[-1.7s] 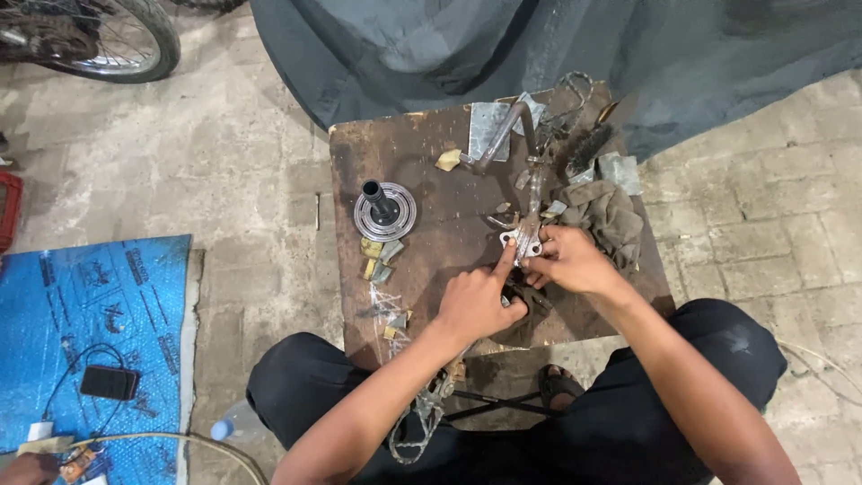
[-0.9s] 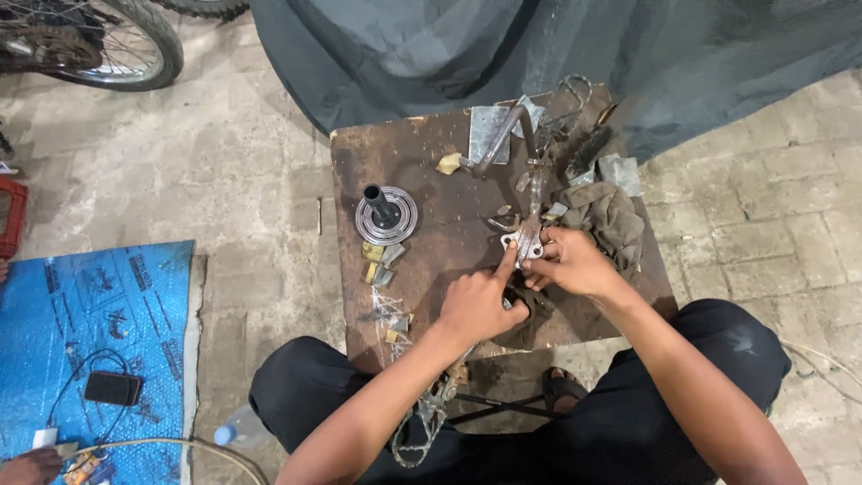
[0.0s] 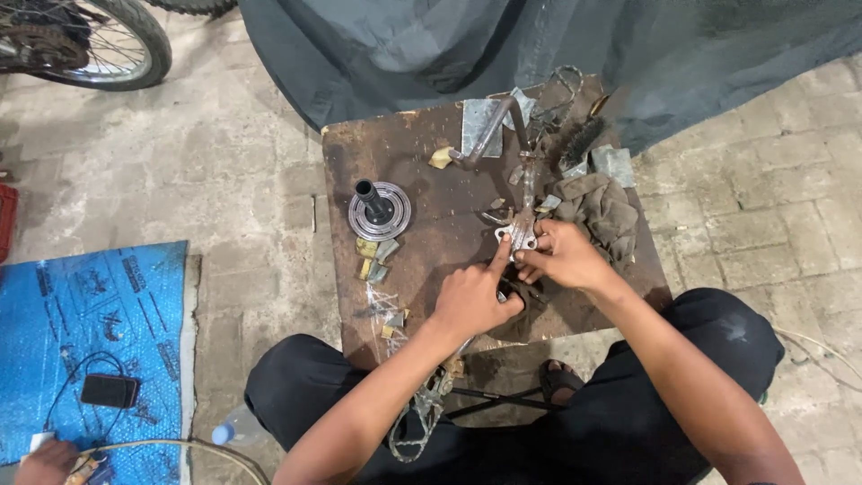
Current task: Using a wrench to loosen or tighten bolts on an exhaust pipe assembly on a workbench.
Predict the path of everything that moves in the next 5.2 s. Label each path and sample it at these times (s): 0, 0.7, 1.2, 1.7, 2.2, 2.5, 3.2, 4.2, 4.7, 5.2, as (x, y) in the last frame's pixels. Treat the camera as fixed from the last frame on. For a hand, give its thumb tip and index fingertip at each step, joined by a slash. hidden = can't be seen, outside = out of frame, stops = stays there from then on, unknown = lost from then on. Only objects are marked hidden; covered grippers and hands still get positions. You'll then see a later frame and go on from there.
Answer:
right hand: (518, 254)/(525, 243) (518, 257)/(525, 243) (519, 251)/(527, 246) (535, 258)/(537, 249) (526, 253)/(524, 246) (527, 256)/(525, 251) (522, 262)/(524, 257) (522, 267)/(520, 264) (520, 258)/(520, 253) (525, 255)/(522, 252)

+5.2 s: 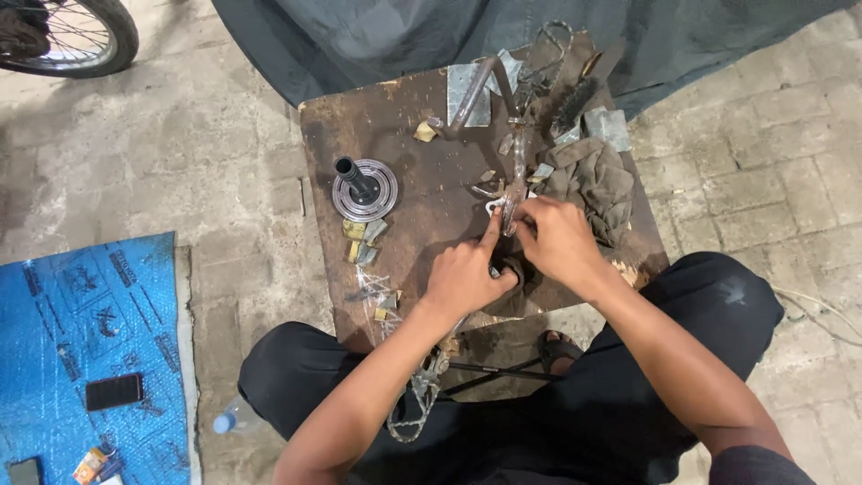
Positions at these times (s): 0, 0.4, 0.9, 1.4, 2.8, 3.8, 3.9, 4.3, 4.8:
left hand: (504, 276)/(498, 213) (505, 276)/(498, 212) (505, 277)/(499, 214) (506, 278)/(497, 212) (511, 295)/(500, 216) stops

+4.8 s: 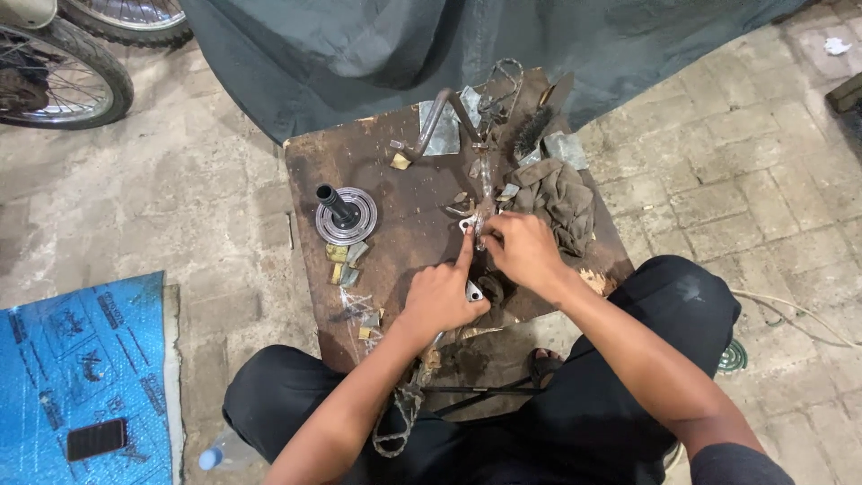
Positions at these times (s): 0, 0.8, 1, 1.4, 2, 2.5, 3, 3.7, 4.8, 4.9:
right hand: (487, 242)/(484, 239) (485, 248)/(484, 245) (486, 245)/(483, 243) (486, 248)/(484, 246) (479, 251)/(478, 249) (489, 247)/(493, 244) (487, 251)/(486, 249) (493, 241)/(491, 238) (490, 230)/(492, 224) (492, 225)/(494, 221)

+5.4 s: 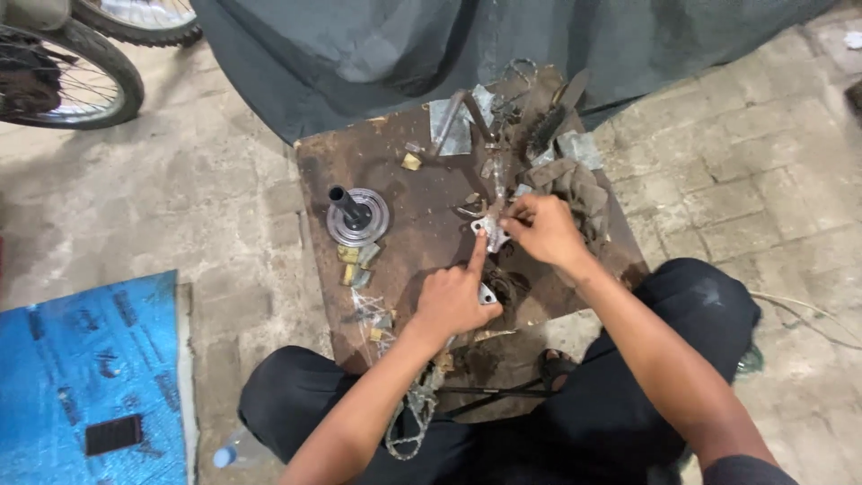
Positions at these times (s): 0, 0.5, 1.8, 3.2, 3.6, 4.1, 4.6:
left hand: (500, 311)/(484, 233) (498, 309)/(485, 233) (499, 308)/(484, 231) (500, 312)/(485, 236) (501, 312)/(487, 237) (494, 314)/(489, 247) (491, 312)/(491, 251)
right hand: (503, 226)/(508, 219) (506, 220)/(508, 214) (509, 219)/(510, 215) (516, 204)/(518, 210) (509, 208)/(509, 216) stops

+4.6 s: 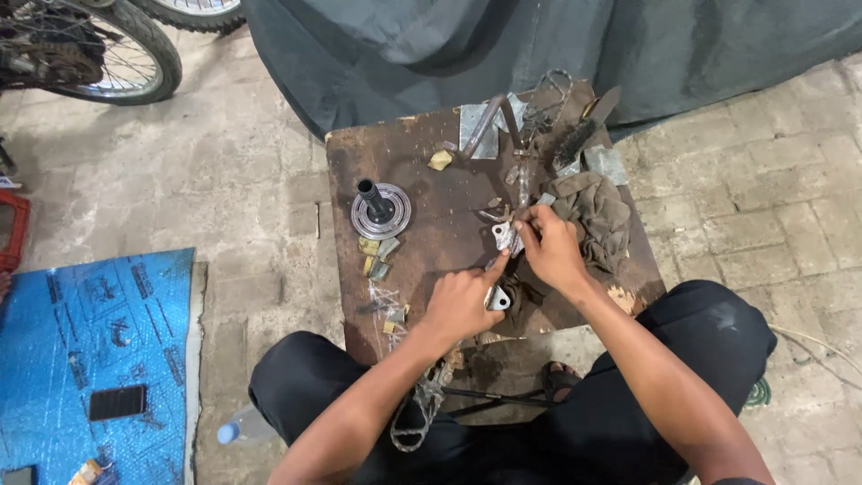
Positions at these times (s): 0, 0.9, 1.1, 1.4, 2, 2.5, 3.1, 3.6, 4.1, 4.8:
metal footpeg bar assembly with side stand: (509, 245) (514, 246) (517, 240) (517, 222) (547, 157) (545, 139) (535, 144) (529, 156) (526, 170) (526, 164)
left hand: (502, 317)/(507, 257) (526, 313)/(520, 262) (531, 308)/(526, 253) (534, 284)/(529, 232) (590, 206)/(569, 159) (596, 172)/(577, 136) (609, 176)/(571, 144) (602, 180)/(566, 159) (581, 175)/(559, 161) (495, 247)/(485, 214)
right hand: (523, 220)/(526, 220) (526, 214)/(528, 215) (537, 211)/(539, 210) (543, 203)/(544, 204) (599, 197)/(595, 204) (601, 210)/(595, 212) (594, 205)/(597, 206) (592, 209)/(599, 210) (585, 210)/(592, 204) (603, 190)/(607, 186)

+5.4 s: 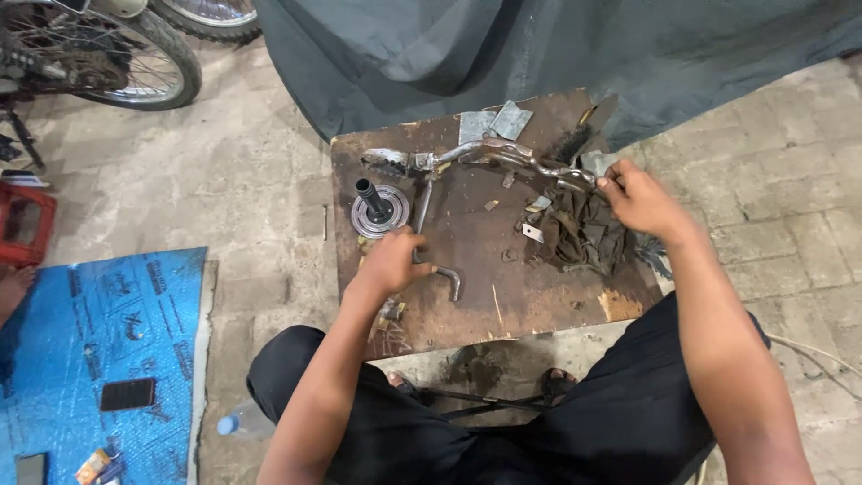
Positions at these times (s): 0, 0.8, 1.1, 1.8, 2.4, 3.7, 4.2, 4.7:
metal footpeg bar assembly with side stand: (529, 160) (527, 164) (529, 162) (528, 161) (543, 160) (548, 162) stops
left hand: (431, 271)/(425, 256) (436, 269)/(427, 246) (425, 244)/(418, 223) (432, 218)/(423, 221) (444, 210)/(438, 218) (447, 234)/(434, 204) stops
right hand: (603, 179)/(607, 183) (477, 271)/(475, 260) (463, 277)/(460, 271) (528, 227)/(530, 217) (604, 195)/(609, 193) (479, 279)/(475, 278) stops

